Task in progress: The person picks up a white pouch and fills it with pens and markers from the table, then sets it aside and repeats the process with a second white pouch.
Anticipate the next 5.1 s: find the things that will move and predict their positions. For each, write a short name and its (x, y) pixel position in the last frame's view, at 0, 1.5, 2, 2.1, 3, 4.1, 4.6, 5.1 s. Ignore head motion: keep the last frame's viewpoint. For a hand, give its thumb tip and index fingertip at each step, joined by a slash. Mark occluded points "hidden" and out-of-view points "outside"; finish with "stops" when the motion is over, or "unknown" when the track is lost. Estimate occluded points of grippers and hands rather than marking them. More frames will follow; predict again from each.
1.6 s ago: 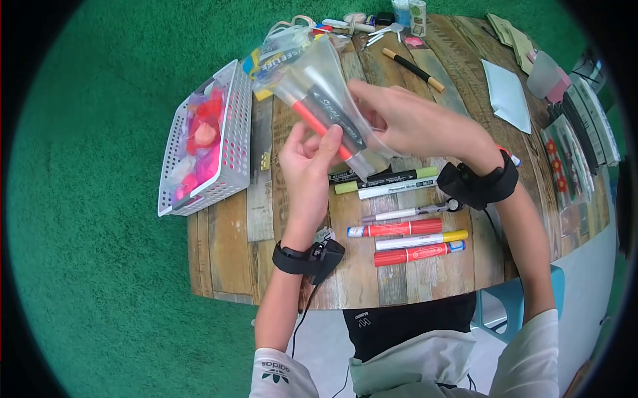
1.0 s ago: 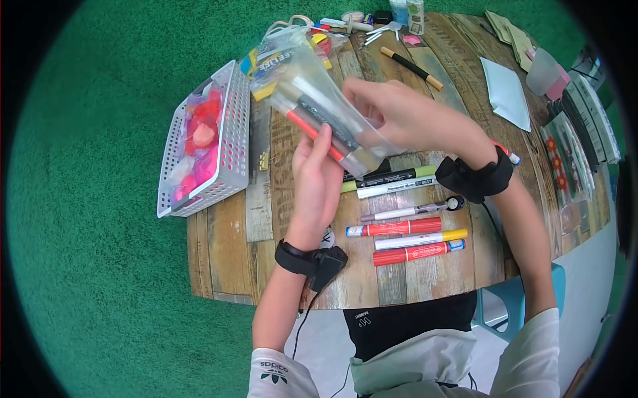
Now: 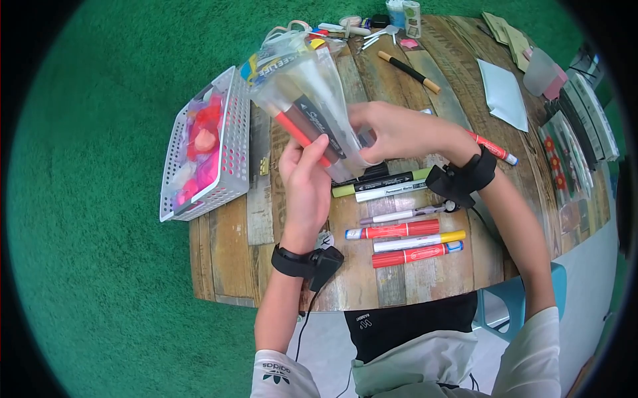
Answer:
translucent white pouch: (311, 111) (279, 119) (274, 131) (275, 130) (309, 129) (260, 138) (276, 133) (296, 132)
white marker with barcode: (321, 92) (361, 25) (402, 152) (402, 151) (287, 130) hidden (277, 145) (295, 147)
black marker with gold ends: (320, 126) (356, 35) (391, 161) (392, 160) (338, 208) stops
black marker with lime green ends: (384, 181) (384, 181) (384, 181) (384, 181) (384, 181) (384, 181) (388, 180) (394, 82)
left hand: (318, 135)/(321, 119) (263, 136)/(269, 121) (258, 142)/(266, 125) (258, 142)/(266, 124) (277, 136)/(302, 116) (236, 151)/(261, 128) (250, 146)/(270, 123) (266, 138)/(286, 121)
right hand: (358, 156)/(348, 139) (398, 74)/(397, 85) (440, 162)/(446, 150) (439, 157)/(447, 146) (313, 150)/(297, 111) (376, 177)/(374, 172) (422, 181)/(416, 168) (454, 100)/(442, 78)

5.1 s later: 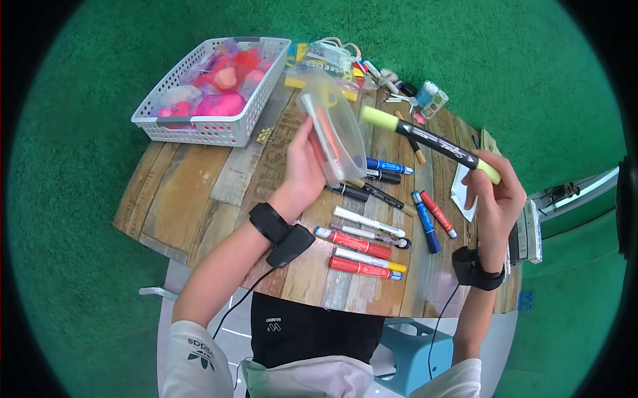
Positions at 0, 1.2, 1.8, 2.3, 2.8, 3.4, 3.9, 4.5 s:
translucent white pouch: (333, 127) (344, 134) (352, 144) (362, 155) (358, 158) (350, 139) (353, 137) (356, 146)
white marker with barcode: (323, 137) (333, 140) (342, 152) (353, 160) (349, 162) (338, 146) (342, 148) (344, 154)
black marker with lime green ends: (434, 143) (347, 136) (352, 153) (364, 160) (360, 162) (349, 141) (354, 142) (356, 147)
left hand: (308, 115)/(329, 114) (322, 125)/(344, 123) (340, 132)/(358, 132) (351, 139)/(368, 140) (345, 138)/(364, 140) (336, 126)/(350, 125) (341, 127)/(353, 126) (344, 131)/(358, 134)
right hand: (468, 172)/(468, 159) (365, 189)/(370, 161) (381, 188)/(385, 181) (386, 183)/(382, 179) (381, 179)/(383, 174) (371, 196)/(381, 186) (386, 195)/(389, 195) (393, 200)/(389, 200)

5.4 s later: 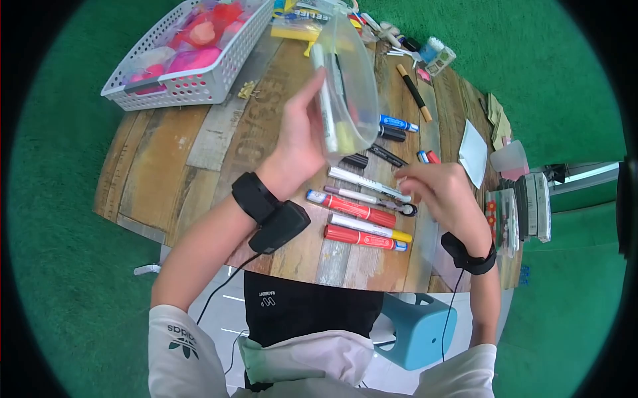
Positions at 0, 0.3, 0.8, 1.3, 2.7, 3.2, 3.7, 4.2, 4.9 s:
translucent white pouch: (347, 88) (338, 90) (336, 92) (337, 92) (374, 99) (363, 250) (376, 289) (377, 296) (317, 271)
white marker with barcode: (325, 99) (321, 102) (319, 102) (320, 98) (354, 112) (348, 268) (348, 284) (350, 295) hidden
black marker with lime green ends: (338, 85) (333, 88) (332, 87) (333, 86) (370, 109) (365, 198) (357, 275) (361, 285) (308, 260)
white and purple pen with round topper: (370, 200) (370, 200) (370, 200) (370, 197) (466, 152) (394, 285) (387, 291) (378, 293) (321, 281)
left hand: (318, 72)/(344, 81) (314, 74)/(349, 79) (311, 74)/(346, 81) (311, 74)/(343, 79) (345, 78)/(374, 88) (334, 253)/(364, 223) (339, 282)/(347, 245) (341, 290)/(356, 258) (276, 264)/(302, 238)
right hand: (406, 187)/(403, 180) (402, 243)/(405, 229) (405, 242)/(406, 228) (410, 230)/(416, 217) (474, 208)/(505, 184) (410, 320)/(431, 303) (391, 339)/(416, 319) (394, 338)/(404, 329) (363, 320)/(366, 317)

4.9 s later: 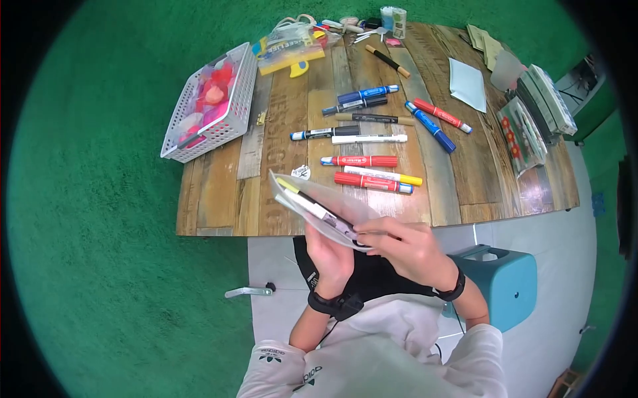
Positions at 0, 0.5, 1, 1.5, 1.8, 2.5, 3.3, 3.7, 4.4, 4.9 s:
translucent white pouch: (324, 211) (293, 206) (295, 183) (296, 182) (302, 182) (311, 185) (308, 166) (309, 169) (311, 184) (313, 179)
black marker with lime green ends: (323, 209) (292, 197) (293, 180) (295, 178) (302, 180) hidden hidden hidden (310, 195) hidden
white and purple pen with round topper: (327, 217) (294, 206) (297, 190) (298, 188) (305, 188) (315, 200) (312, 182) (316, 185) (313, 195) (322, 195)
white marker with yellow cap: (383, 175) (383, 175) (384, 178) (395, 181) (429, 157) (308, 170) (309, 165) (317, 174) (318, 187) (330, 185)
white permanent marker: (370, 139) (370, 139) (370, 139) (370, 139) (370, 139) (370, 139) (370, 139) (370, 139) (366, 139) (365, 121)
left hand: (297, 215)/(315, 195) (278, 204)/(297, 179) (274, 188)/(290, 171) (278, 185)/(291, 167) (281, 189)/(296, 168) (291, 186)/(310, 171) (289, 181)/(302, 161) (294, 183)/(304, 165) (289, 191)/(303, 172) (291, 189)/(305, 172)
right hand: (375, 246)/(369, 238) (356, 239)/(342, 230) (419, 187)/(415, 172) (436, 185)/(435, 176) (460, 161)/(463, 151) (347, 203)/(330, 180) (342, 210)/(333, 177) (347, 207)/(355, 193) (393, 138)/(389, 126) (390, 123)/(387, 107)

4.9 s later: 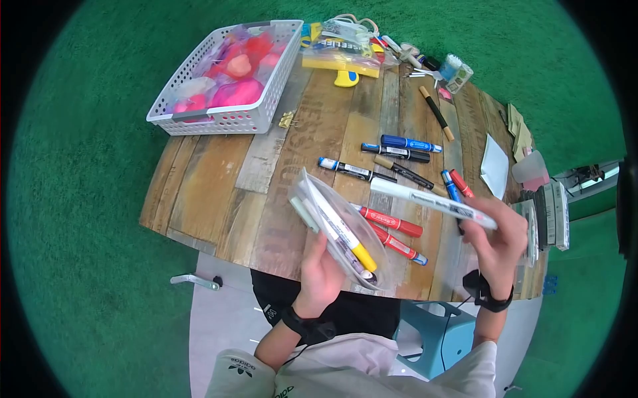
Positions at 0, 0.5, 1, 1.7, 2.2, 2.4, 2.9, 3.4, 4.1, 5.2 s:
translucent white pouch: (339, 229) (337, 223) (335, 216) (336, 215) (333, 225) (335, 230) (342, 221) (323, 234) (330, 229) (333, 227)
white and purple pen with round topper: (345, 251) (338, 239) hidden hidden hidden hidden hidden hidden hidden hidden
white marker with yellow cap: (342, 229) (340, 227) (329, 204) (335, 205) (331, 211) (331, 214) (337, 209) (331, 223) (335, 224) (336, 221)
white permanent marker: (434, 203) (342, 220) (342, 216) (340, 217) (334, 227) (335, 234) (339, 224) (323, 238) (328, 234) (333, 233)
left hand: (312, 234)/(329, 215) (314, 229)/(331, 206) (315, 223)/(333, 202) (322, 226)/(324, 199) (314, 230)/(331, 208) (308, 230)/(331, 207) (320, 242)/(333, 210) (305, 228)/(334, 206) (315, 226)/(334, 206) (308, 227)/(328, 207)
right hand: (461, 223)/(466, 206) (384, 265)/(381, 228) (378, 266)/(383, 234) (382, 263)/(385, 252) (380, 278)/(381, 260) (375, 287)/(374, 258) (383, 272)/(366, 252) (444, 259)/(451, 247) (456, 232)/(472, 211) (441, 200)/(452, 187)

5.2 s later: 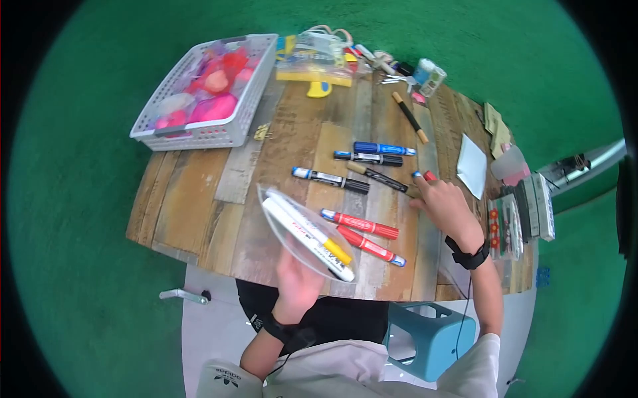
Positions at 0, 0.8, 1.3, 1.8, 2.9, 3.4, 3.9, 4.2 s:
translucent white pouch: (308, 234) (320, 228) (316, 228) (315, 226) (320, 226) stops
black marker with gold ends: (385, 180) (425, 217) (316, 223) (319, 226) (324, 223) (329, 226) (328, 223) (326, 221)
white permanent marker: (309, 240) (322, 234) (313, 234) (315, 233) (317, 230) (321, 232) (321, 228) (319, 226)
left hand: (284, 234)/(303, 215) (292, 231)/(312, 212) (293, 229)/(318, 209) (295, 229)/(315, 208) (295, 229)/(317, 210) (300, 229)/(314, 208) (300, 228)/(317, 208) (296, 226)/(320, 209)
right hand: (416, 202)/(426, 187) (482, 227)/(481, 208) (370, 268)/(351, 251) (366, 272)/(355, 249) (363, 279)/(352, 243) (366, 280)/(353, 233) (365, 274)/(360, 251) (367, 271)/(361, 248)

